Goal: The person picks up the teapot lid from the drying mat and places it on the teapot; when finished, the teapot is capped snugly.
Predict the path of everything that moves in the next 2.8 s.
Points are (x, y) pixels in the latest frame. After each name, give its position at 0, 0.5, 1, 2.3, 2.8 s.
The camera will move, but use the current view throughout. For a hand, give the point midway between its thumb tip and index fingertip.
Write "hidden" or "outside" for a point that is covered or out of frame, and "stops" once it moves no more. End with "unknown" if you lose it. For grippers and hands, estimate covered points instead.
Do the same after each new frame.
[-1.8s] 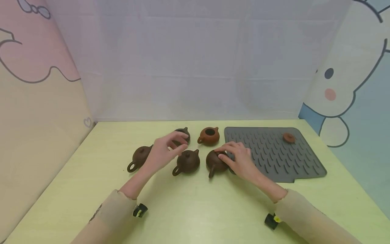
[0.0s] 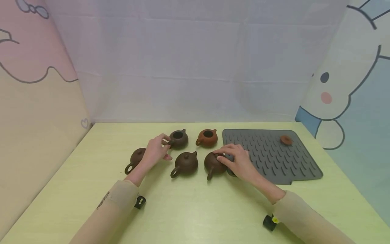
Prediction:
dark brown teapot lid: hidden (237, 167) (238, 167) (224, 136) (202, 125)
right hand: (214, 156) (227, 152) (234, 163) (223, 134) (202, 122)

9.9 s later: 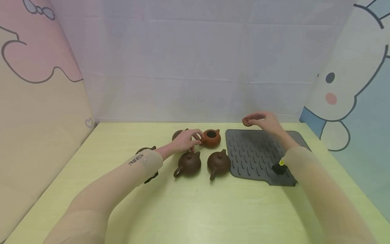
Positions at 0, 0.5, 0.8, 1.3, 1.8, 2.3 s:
red-orange teapot lid: (247, 121) (229, 120) (222, 122) (215, 127) (212, 131) (211, 134)
right hand: (247, 119) (228, 118) (221, 120) (213, 125) (211, 128) (209, 131)

